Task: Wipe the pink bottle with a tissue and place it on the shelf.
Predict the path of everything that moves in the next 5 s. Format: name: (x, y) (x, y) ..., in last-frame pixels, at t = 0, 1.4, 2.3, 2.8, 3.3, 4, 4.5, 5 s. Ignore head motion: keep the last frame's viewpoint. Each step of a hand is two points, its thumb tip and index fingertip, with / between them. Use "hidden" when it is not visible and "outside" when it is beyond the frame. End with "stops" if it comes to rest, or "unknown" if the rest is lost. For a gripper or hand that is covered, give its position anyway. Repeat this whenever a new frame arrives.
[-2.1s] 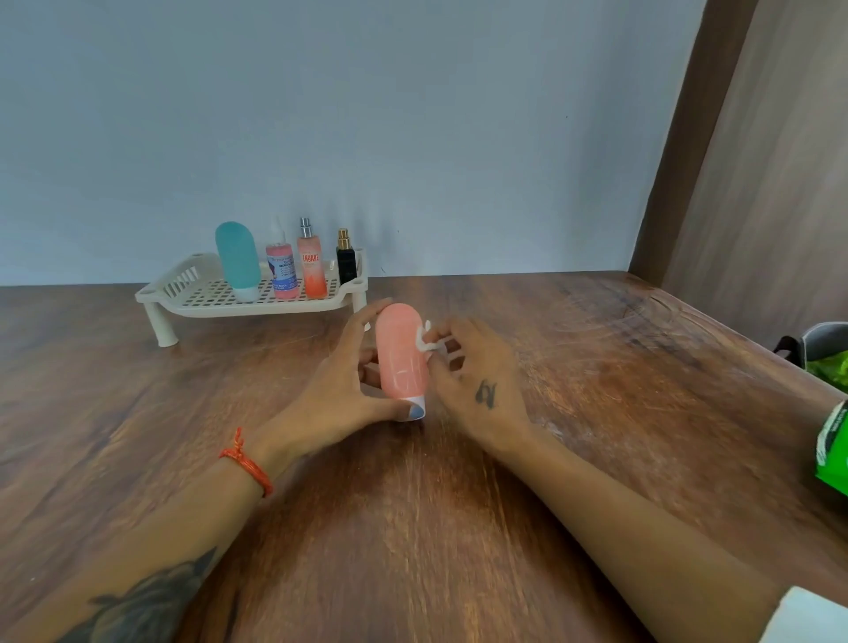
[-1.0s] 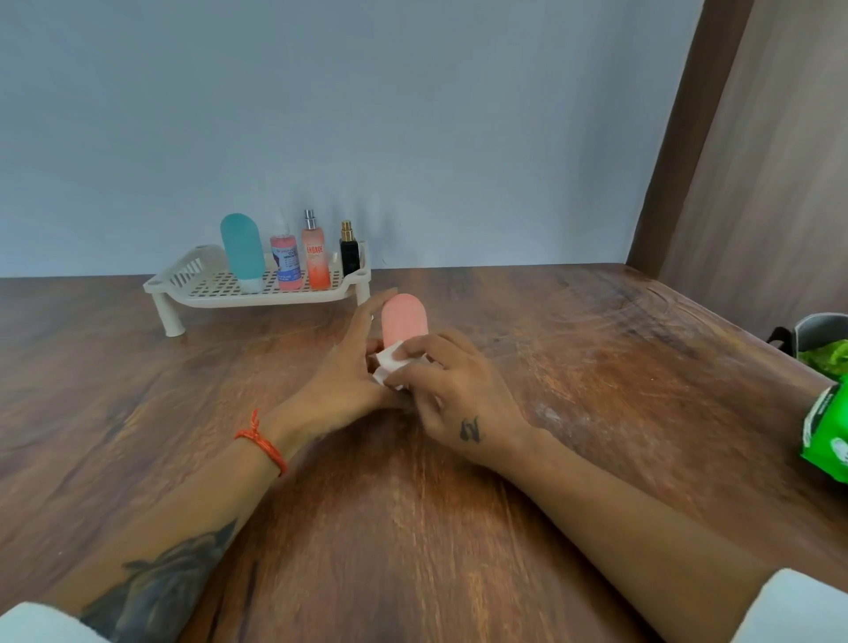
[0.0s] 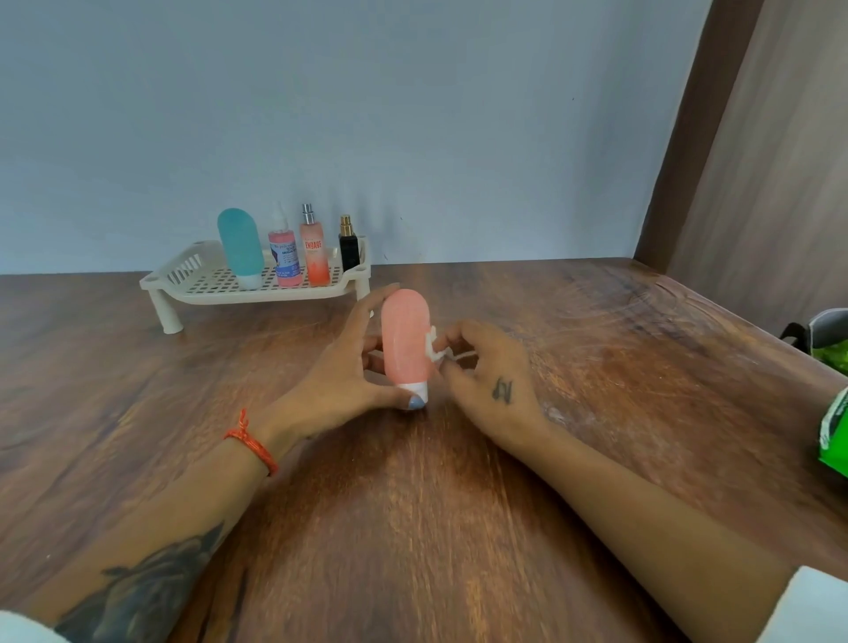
pink squeeze bottle: (407, 347) (409, 348) (409, 349) (421, 354) (422, 359) (429, 358) stops
white tissue: (435, 346) (448, 339) (417, 331) (428, 317) (411, 315) (425, 303) stops
left hand: (434, 398)/(403, 281) (428, 397)/(401, 280) (426, 400)/(408, 281) (435, 407)/(418, 287) (441, 408)/(418, 287) (448, 409)/(426, 289) stops
right hand: (439, 353)/(431, 348) (452, 339)/(450, 328) (428, 343)/(421, 330) (438, 328)/(430, 312) (429, 332)/(418, 310) (444, 315)/(430, 298) (442, 334)/(427, 300) (440, 310)/(435, 291)

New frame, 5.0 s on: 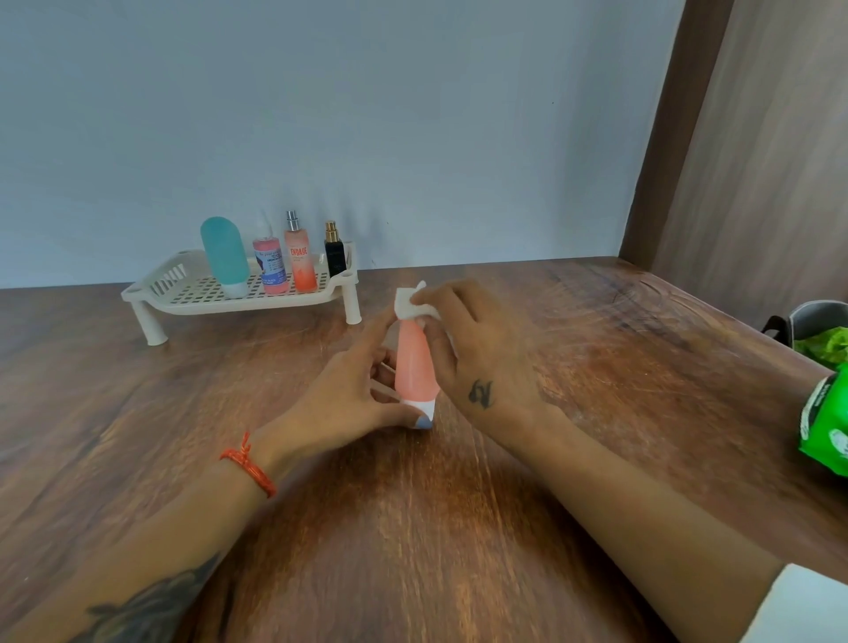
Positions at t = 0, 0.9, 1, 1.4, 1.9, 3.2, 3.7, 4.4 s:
white tissue: (412, 302) (419, 299) (431, 301) (408, 307) (397, 324) (392, 338) (425, 311) (396, 331)
right hand: (425, 314)/(420, 295) (440, 324)/(427, 298) (449, 314)/(436, 296) (433, 336)/(415, 304) (424, 348)/(405, 317) (424, 362)/(396, 338) (440, 325)/(429, 303) (424, 344)/(408, 325)

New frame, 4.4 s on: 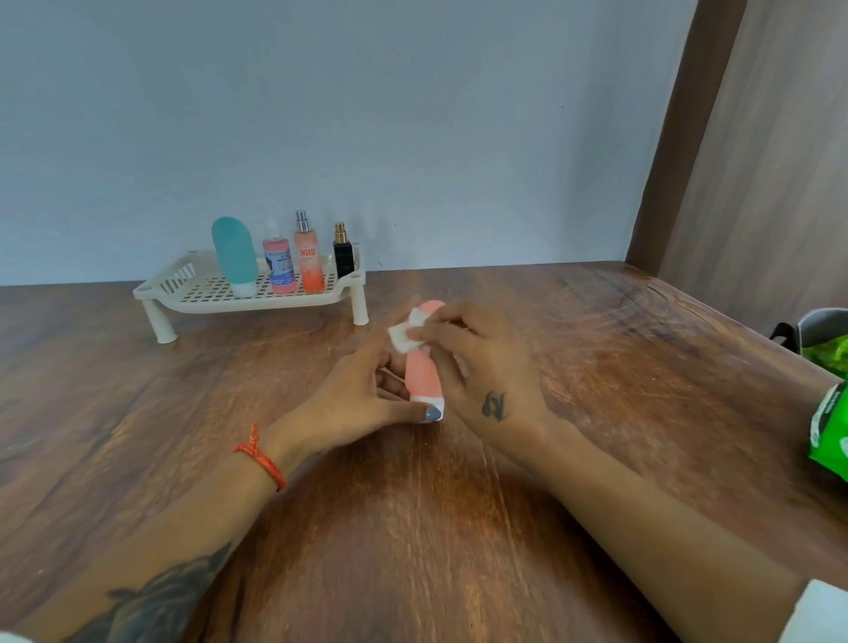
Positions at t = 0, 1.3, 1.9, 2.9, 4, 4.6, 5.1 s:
white tissue: (405, 333) (417, 322) (424, 318) (424, 317) (432, 391) (446, 363) (429, 347)
left hand: (438, 409)/(423, 305) (438, 408)/(415, 297) (436, 411)/(422, 292) (435, 411)/(417, 294) (436, 412)/(418, 292) (435, 412)/(415, 292) (431, 404)/(408, 288)
right hand: (433, 346)/(417, 327) (438, 341)/(421, 314) (441, 333)/(431, 313) (442, 332)/(426, 308) (454, 390)/(450, 392) (461, 375)/(458, 369) (439, 360)/(428, 350)

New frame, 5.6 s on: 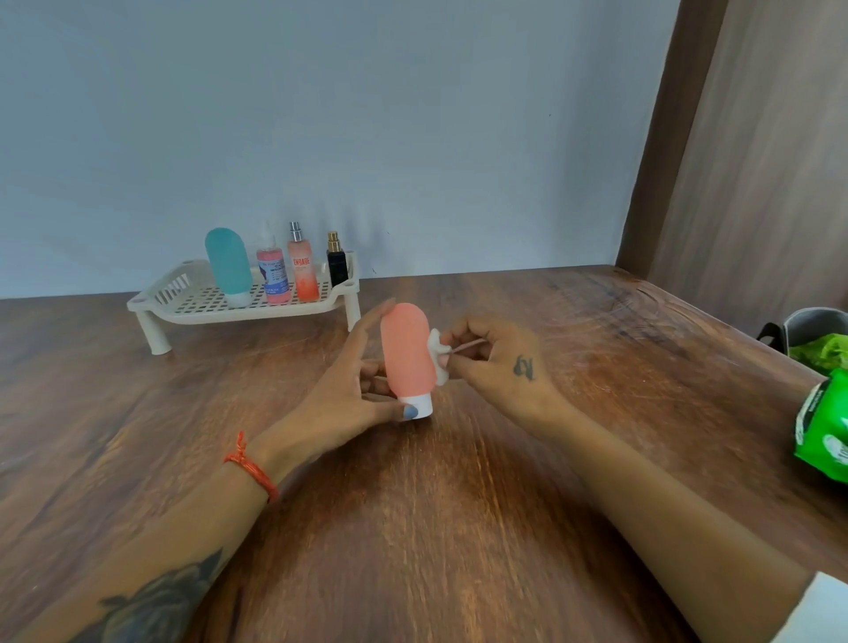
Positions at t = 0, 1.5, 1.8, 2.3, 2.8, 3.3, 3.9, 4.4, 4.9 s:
white tissue: (439, 355) (402, 329) (419, 333) (432, 347) (430, 362) (412, 398) (426, 345) (415, 352) (436, 336)
left hand: (421, 410)/(395, 298) (420, 420)/(411, 305) stops
right hand: (441, 354)/(442, 349) (418, 344)/(403, 312) (423, 347)/(417, 324) (429, 349)/(426, 339) (428, 369)/(424, 362) (420, 410)/(409, 401) (434, 355)/(423, 330) (419, 366)/(416, 343) (441, 333)/(439, 320)

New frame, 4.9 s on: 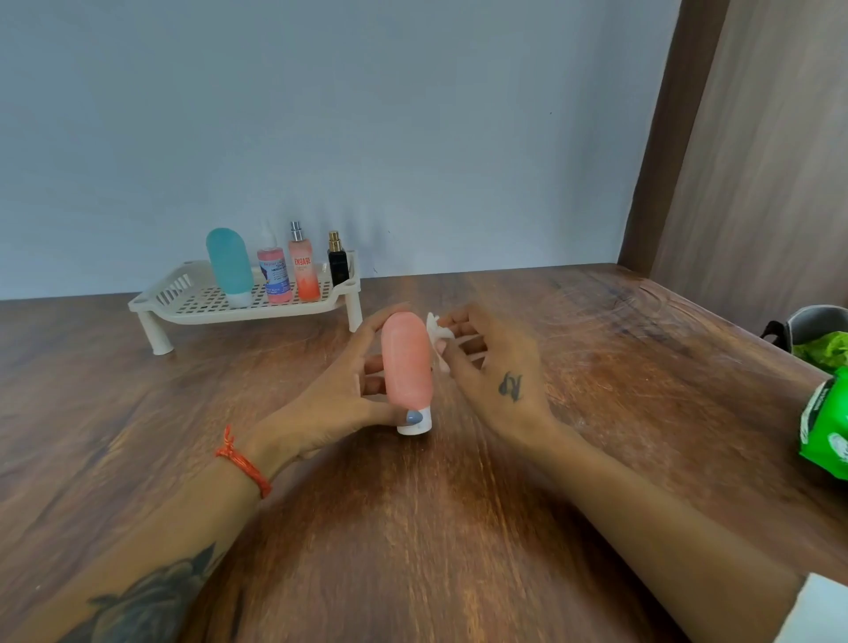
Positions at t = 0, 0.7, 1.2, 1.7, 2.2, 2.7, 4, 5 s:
white tissue: (437, 335) (418, 319) (434, 322) (405, 325) (413, 309) (418, 323) (400, 352) (431, 318)
right hand: (442, 332)/(440, 319) (430, 330)/(420, 299) (439, 324)/(430, 302) (426, 333)/(413, 308) (432, 322)/(420, 299) (433, 330)/(424, 310) (412, 357)/(402, 352) (438, 330)/(433, 318)

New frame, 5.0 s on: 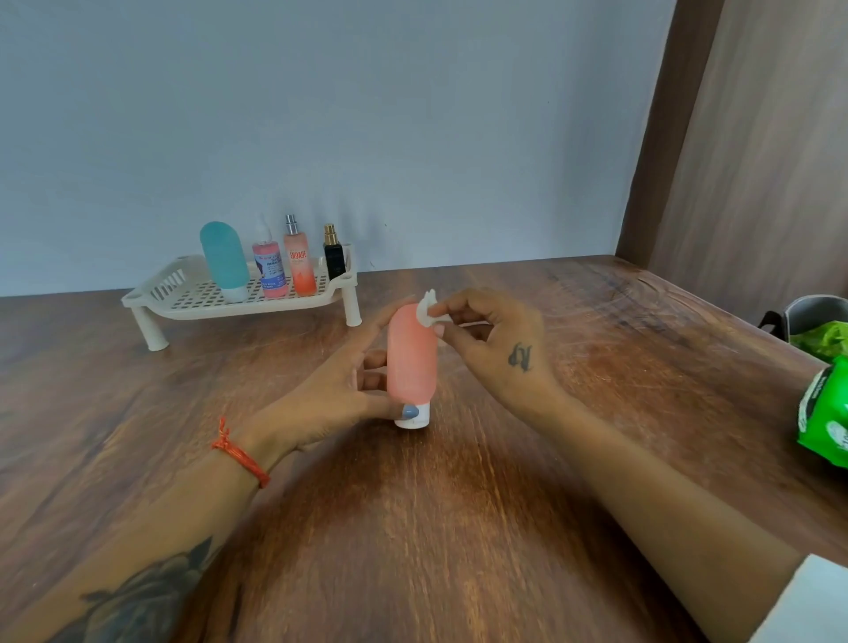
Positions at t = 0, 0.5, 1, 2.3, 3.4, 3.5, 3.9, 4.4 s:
white tissue: (428, 310) (428, 313) (417, 359) (397, 362) (389, 356) (390, 363) (397, 336) (387, 387)
right hand: (436, 322)/(431, 310) (437, 326)/(432, 313) (423, 363)/(416, 358) (412, 376)/(398, 369) (407, 370)/(392, 359) (407, 381)/(391, 372) (416, 349)/(400, 330) (420, 413)/(397, 406)

